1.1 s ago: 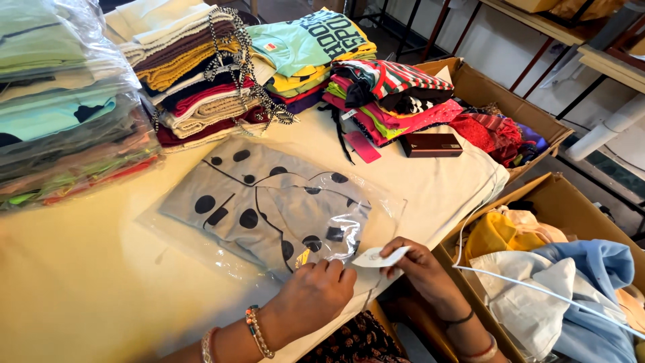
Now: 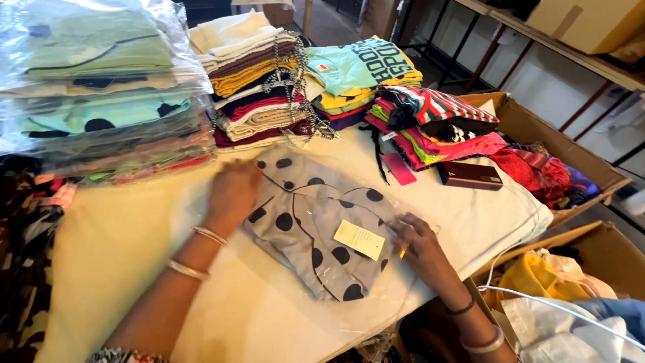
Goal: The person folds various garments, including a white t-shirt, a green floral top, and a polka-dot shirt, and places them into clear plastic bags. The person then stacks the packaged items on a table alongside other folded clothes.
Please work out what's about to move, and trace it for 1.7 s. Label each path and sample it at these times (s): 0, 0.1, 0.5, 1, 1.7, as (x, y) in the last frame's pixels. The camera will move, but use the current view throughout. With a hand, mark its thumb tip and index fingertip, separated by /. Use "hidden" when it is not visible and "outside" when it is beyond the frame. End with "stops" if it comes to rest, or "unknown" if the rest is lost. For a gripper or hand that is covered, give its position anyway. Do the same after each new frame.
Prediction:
clear plastic bag: (307, 230) (308, 230) (326, 225) (316, 235) (308, 229)
left hand: (262, 178)/(256, 177) (232, 172)/(222, 172) (225, 180)/(219, 181) (220, 174)/(215, 169) (370, 295)/(379, 258)
right hand: (393, 242)/(389, 221) (390, 236)/(388, 214) (381, 216)/(369, 198) (356, 269)/(340, 239) (429, 212)/(421, 211)

